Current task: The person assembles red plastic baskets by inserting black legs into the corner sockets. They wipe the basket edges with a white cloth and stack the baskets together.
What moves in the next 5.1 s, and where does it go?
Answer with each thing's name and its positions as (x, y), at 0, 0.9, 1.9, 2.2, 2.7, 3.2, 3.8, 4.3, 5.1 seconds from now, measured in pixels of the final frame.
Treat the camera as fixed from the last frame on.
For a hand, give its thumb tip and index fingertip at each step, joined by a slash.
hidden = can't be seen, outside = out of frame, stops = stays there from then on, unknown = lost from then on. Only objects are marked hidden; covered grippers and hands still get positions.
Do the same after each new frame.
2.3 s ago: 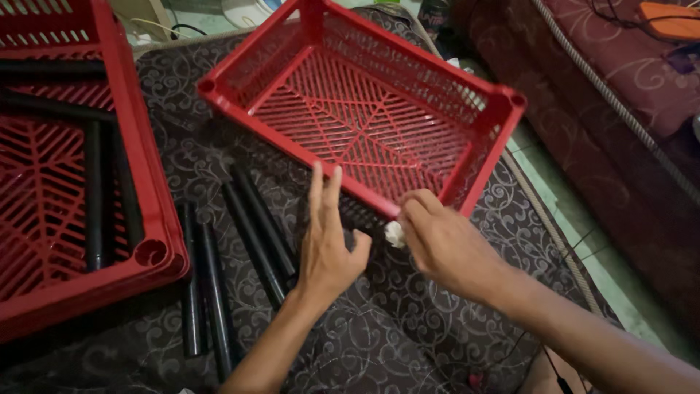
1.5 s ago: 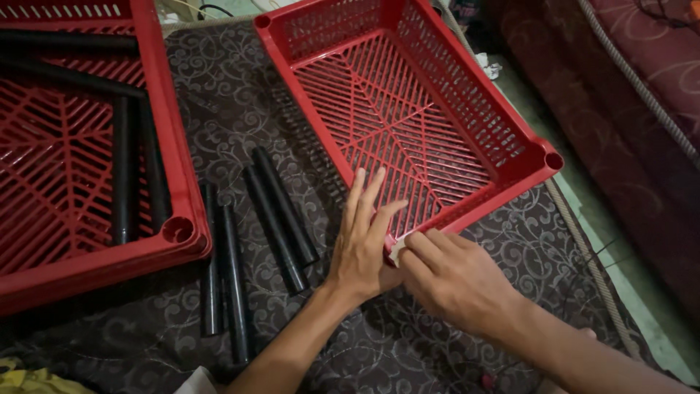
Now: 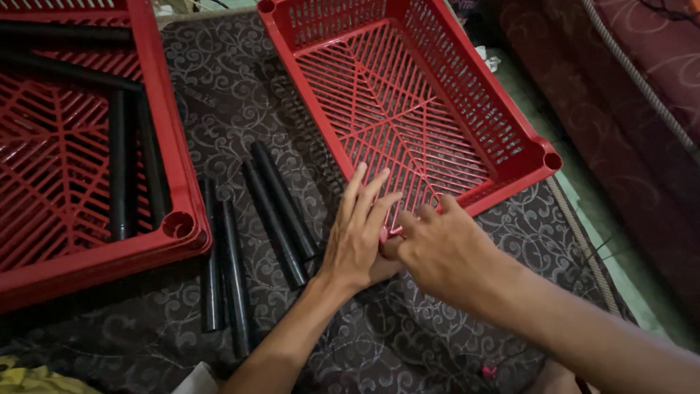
red plastic basket: (399, 115) (400, 110) (401, 104) (400, 104) (402, 103) (400, 101) (398, 97) (397, 94) (400, 85)
crumpled white cloth: hidden (513, 194) (483, 212) (485, 208) (488, 202) (492, 195) (443, 273) (424, 263) (422, 281)
left hand: (410, 253)/(398, 193) (318, 187)/(320, 147) (313, 191)/(316, 164) (314, 193)/(317, 170) (312, 198)/(315, 179) (327, 198)/(323, 169) (358, 215)/(348, 165) (354, 225)/(336, 157) (276, 180)/(242, 152)
right hand: (419, 256)/(403, 252) (530, 209)/(519, 199) (505, 221)/(491, 209) (487, 219)/(478, 220) (495, 219)/(481, 216) (511, 183)/(501, 192) (437, 261)/(447, 257) (417, 283)/(414, 246) (358, 212)/(366, 173)

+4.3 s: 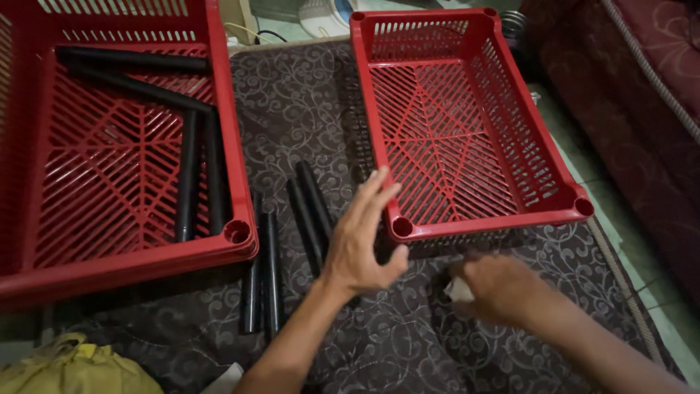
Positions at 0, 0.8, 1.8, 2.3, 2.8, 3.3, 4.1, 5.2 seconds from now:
red plastic basket: (451, 129) (450, 120) (488, 105) (592, 29) (609, 69) (619, 44) (596, 42) (533, 78)
crumpled white cloth: (459, 290) (456, 304) stops
black tube leg: (315, 202) (326, 218) (298, 224) (345, 150) (371, 184) (383, 213) (353, 165) (326, 193)
left hand: (401, 247)/(390, 183) (325, 199)/(297, 171) (301, 180)/(285, 152) (342, 93)/(314, 66) (339, 142)/(315, 135) (372, 246)/(350, 212) (372, 129)/(360, 121) (348, 86)/(355, 110)
right hand: (455, 308)/(452, 272) (404, 234)/(412, 198) (519, 124)/(504, 78) outside/(693, 28) (696, 127)/(671, 75) outside/(697, 61) outside/(694, 58) (651, 136)/(624, 104)

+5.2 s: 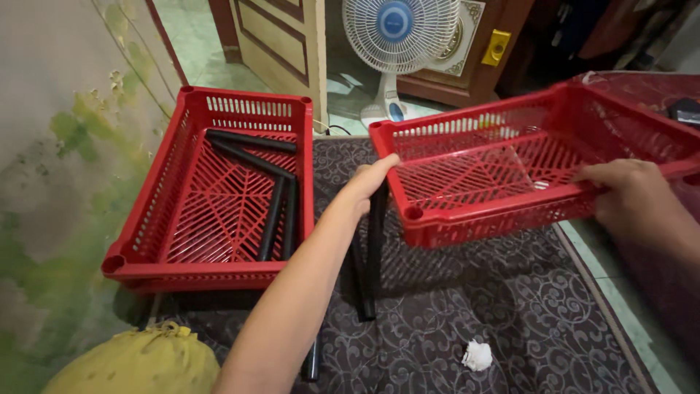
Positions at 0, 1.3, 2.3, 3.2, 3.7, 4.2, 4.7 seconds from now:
red plastic basket: (520, 164) (500, 151) (510, 153) (476, 126) (436, 141) (432, 143) (440, 151)
black tube leg: (376, 224) (379, 161) (389, 199) (359, 138) hidden hidden hidden
black tube leg: (360, 279) (360, 279) (360, 279) (360, 279) (360, 279) (360, 279) (359, 259)
left hand: (399, 158)/(401, 174) (390, 157)/(383, 134) (390, 165)/(387, 131) (363, 108)/(365, 75) (337, 106)/(336, 80) (314, 122)/(294, 76) (386, 262)/(381, 262)
right hand: (599, 204)/(579, 183) (494, 188)/(480, 156) (479, 206)/(457, 172) (474, 189)/(471, 172) (404, 188)/(378, 159) (401, 191)/(367, 167) (397, 189)/(369, 164)

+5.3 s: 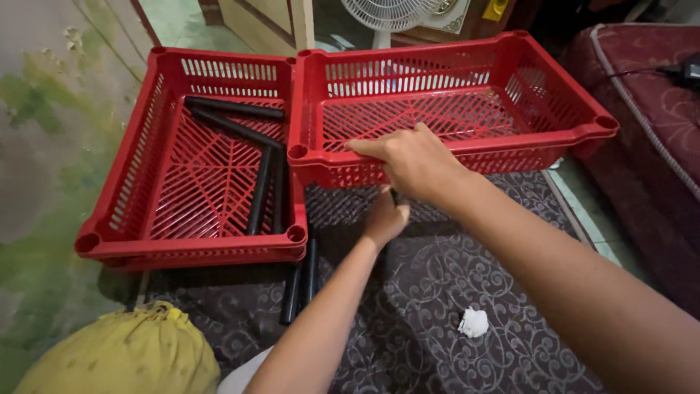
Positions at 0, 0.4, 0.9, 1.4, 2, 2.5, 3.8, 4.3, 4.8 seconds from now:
red plastic basket: (432, 109) (435, 115) (440, 107) (434, 103) (434, 103) (471, 165) (453, 91) (461, 104) (470, 116)
black tube leg: (392, 213) (422, 238) (466, 262) (473, 212) (493, 256) (539, 259) (551, 177) (568, 178) (572, 184)
left hand: (407, 198)/(399, 185) (443, 175)/(438, 158) (470, 195)/(485, 200) (422, 152)/(471, 146) (487, 194)/(510, 210) (529, 209)/(536, 195) (474, 111)/(456, 94) (486, 134)/(471, 118) (491, 150)/(475, 136)
right hand: (387, 164)/(351, 141) (389, 158)/(351, 136) (386, 149)/(347, 122) (459, 175)/(509, 138) (480, 246)/(493, 222) (556, 237)/(516, 241) (533, 183)/(537, 184) (548, 180)/(555, 183) (550, 187)/(562, 183)

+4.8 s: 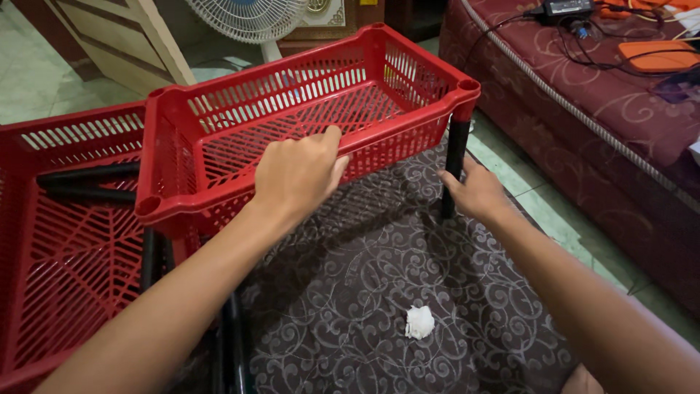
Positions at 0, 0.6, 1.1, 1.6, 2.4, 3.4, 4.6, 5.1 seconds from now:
red plastic basket: (306, 131) (307, 147) (304, 147) (300, 159) (289, 167) (290, 142) (276, 167) (273, 176)
black tube leg: (454, 166) (454, 172) (451, 177) (450, 168) (464, 186) stops
black tube leg: (240, 345) hidden hidden hidden outside (342, 223) (176, 292) (182, 283)
left hand: (348, 160)/(326, 149) (448, 155)/(457, 76) (458, 163)/(474, 91) (432, 172)/(469, 74) (168, 247)/(114, 205) (174, 189)/(143, 143) (177, 259)/(131, 205) (170, 266)/(136, 231)
right hand: (439, 173)/(452, 164) (448, 166)/(457, 150) (448, 182)/(463, 159) (439, 185)/(453, 185) outside (324, 230)/(339, 211) (194, 260)/(213, 251) (203, 300)/(234, 292)

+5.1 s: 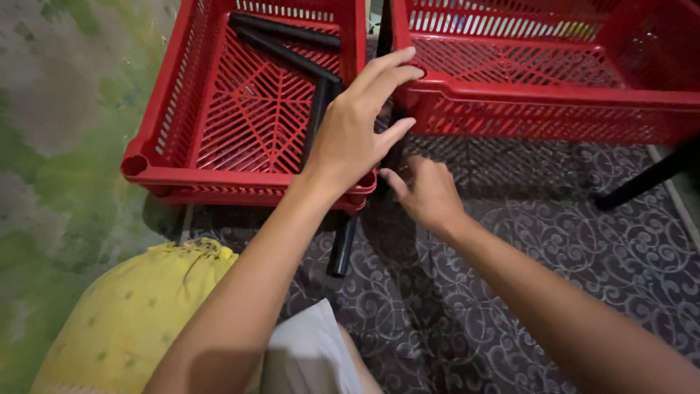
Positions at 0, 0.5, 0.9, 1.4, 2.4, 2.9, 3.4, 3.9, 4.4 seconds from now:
red plastic basket: (536, 68) (526, 66) (526, 73) (529, 68) (582, 57) (582, 57) (582, 57) (534, 86) (519, 98)
black tube leg: (394, 148) (388, 153) (389, 153) (387, 162) hidden hidden hidden hidden hidden
black tube leg: (342, 243) (342, 243) (342, 243) (342, 243) (642, 170) hidden outside outside (676, 42)
left hand: (411, 124)/(415, 74) (402, 146)/(409, 73) (401, 146)/(405, 73) (401, 152)/(397, 88) (596, 210)/(682, 136) unknown
right hand: (383, 174)/(405, 179) (387, 180)/(399, 182) (383, 183)/(398, 185) (390, 227)/(399, 216) (684, 206)/(678, 145) unknown

